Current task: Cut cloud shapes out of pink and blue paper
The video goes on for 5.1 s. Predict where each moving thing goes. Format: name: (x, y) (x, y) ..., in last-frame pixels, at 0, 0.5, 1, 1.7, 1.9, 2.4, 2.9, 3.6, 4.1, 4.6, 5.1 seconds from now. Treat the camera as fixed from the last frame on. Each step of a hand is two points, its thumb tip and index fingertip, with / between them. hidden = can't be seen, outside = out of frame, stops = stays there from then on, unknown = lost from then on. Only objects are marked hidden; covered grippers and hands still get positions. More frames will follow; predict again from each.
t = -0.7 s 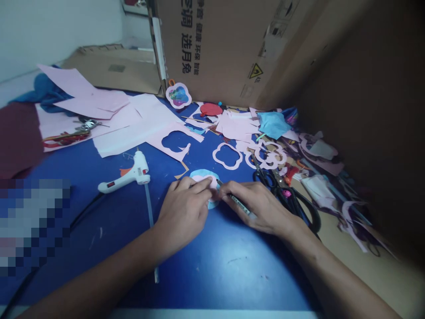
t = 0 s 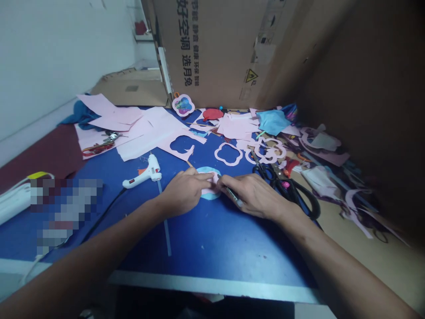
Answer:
black and grey marker pen: (230, 194) (232, 193) (237, 175) (225, 179) (223, 181) (223, 180) (226, 179) (224, 181) stops
right hand: (229, 190)/(219, 191) (228, 191)/(218, 191) (221, 177)/(216, 176) (209, 187)/(212, 196) (208, 188)/(210, 194) (209, 187)/(211, 194) (210, 186)/(212, 193) (208, 189)/(212, 196) stops

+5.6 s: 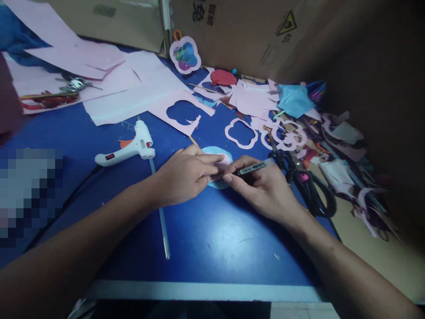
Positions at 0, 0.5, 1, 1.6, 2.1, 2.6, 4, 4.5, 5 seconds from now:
right hand: (226, 176)/(229, 186) (228, 175)/(232, 188) (230, 175)/(237, 191) (226, 177)/(228, 184) (226, 177)/(228, 185) (227, 177)/(228, 182) (222, 180)/(222, 182) (225, 178)/(225, 181) (230, 177)/(231, 183)

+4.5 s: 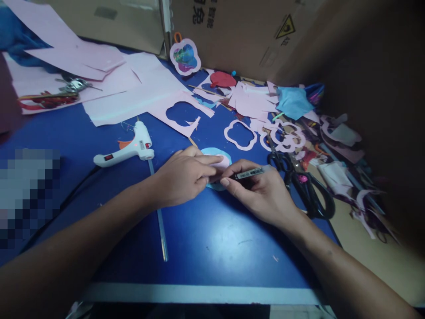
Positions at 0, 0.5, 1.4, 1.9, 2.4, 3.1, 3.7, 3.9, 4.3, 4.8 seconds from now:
black and grey marker pen: (243, 175) (250, 172) (259, 166) (270, 165) (247, 179) (242, 181) (263, 175) (239, 174) (231, 174) (227, 174)
left hand: (203, 177)/(215, 182) (204, 178)/(218, 181) (203, 178)/(223, 178) (204, 171)/(227, 178) (200, 172)/(223, 178) (201, 166)/(220, 172) (200, 167)/(218, 174) (201, 168)/(212, 181) (202, 169)/(210, 181) (202, 170)/(209, 182)
right hand: (223, 179)/(223, 182) (229, 178)/(229, 185) (238, 173)/(242, 182) (241, 163)/(237, 167) (232, 172)/(225, 170) (233, 177)/(226, 176) (236, 169)/(227, 172) (217, 175)/(218, 181) (209, 178)/(212, 178) (208, 177)/(210, 180)

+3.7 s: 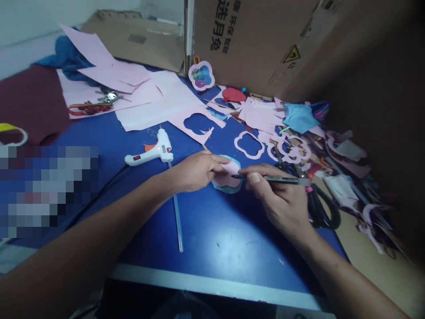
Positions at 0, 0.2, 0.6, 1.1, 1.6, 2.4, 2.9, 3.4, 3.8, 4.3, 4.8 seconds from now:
black and grey marker pen: (272, 179) (251, 177) (243, 177) (239, 178) (240, 177) stops
left hand: (213, 171)/(229, 179) (214, 172)/(223, 184) (215, 172)/(221, 184) (215, 173)/(220, 185) (215, 173)/(221, 186) (217, 173)/(223, 184) (219, 177)/(228, 183) (220, 178)/(226, 185) (220, 178)/(226, 184) (217, 178)/(229, 184) (220, 180)/(226, 185)
right hand: (248, 173)/(240, 175) (231, 177)/(231, 183) (224, 180)/(225, 181) (222, 179)/(223, 182) (223, 178)/(224, 182) (226, 179)/(226, 183) (226, 179)/(227, 186) (225, 179)/(225, 184) (226, 179)/(227, 187) stops

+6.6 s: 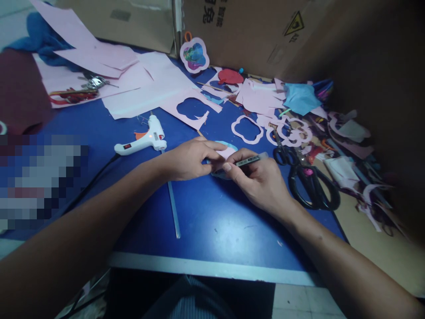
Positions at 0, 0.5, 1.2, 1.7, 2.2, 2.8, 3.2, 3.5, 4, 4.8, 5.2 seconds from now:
black and grey marker pen: (241, 163) (243, 162) (247, 161) (248, 161) (242, 162) (248, 160) (246, 160) (246, 160) (252, 159) (282, 144) (249, 163)
left hand: (218, 168)/(225, 169) (217, 166)/(224, 170) (215, 167)/(224, 171) (216, 167)/(223, 171) (217, 166)/(224, 170) (214, 167)/(225, 169) (214, 168)/(226, 169) (214, 167)/(225, 169) (215, 167)/(226, 169) (213, 166)/(227, 166) (210, 165)/(226, 165)
right hand: (224, 165)/(226, 174) (226, 165)/(227, 175) (229, 163)/(230, 176) (230, 163)/(230, 175) (226, 164)/(227, 174) (228, 162)/(231, 177) (229, 162)/(230, 175) (230, 163)/(229, 175) (231, 161)/(232, 175) (261, 138)/(256, 143) (241, 163)/(231, 160)

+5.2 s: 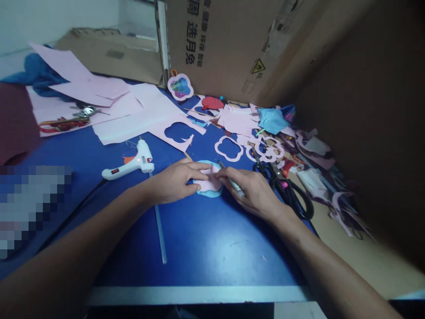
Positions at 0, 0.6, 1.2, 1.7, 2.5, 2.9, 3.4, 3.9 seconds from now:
black and grey marker pen: (232, 181) (228, 182) (227, 182) (228, 182) (232, 180) (253, 153) (227, 146) (219, 153)
left hand: (197, 185)/(213, 184) (198, 186)/(215, 184) (195, 178)/(202, 169) (215, 201)/(211, 182) (221, 202)/(211, 183) (225, 202)/(214, 184) (224, 202)/(214, 183) (225, 203)/(217, 183)
right hand: (225, 181)/(216, 179) (227, 183)/(216, 180) (227, 182)/(216, 180) (225, 184)/(215, 182) (221, 180)/(213, 180) (235, 149)/(228, 155) (213, 146)/(216, 154) (209, 155)/(211, 160)

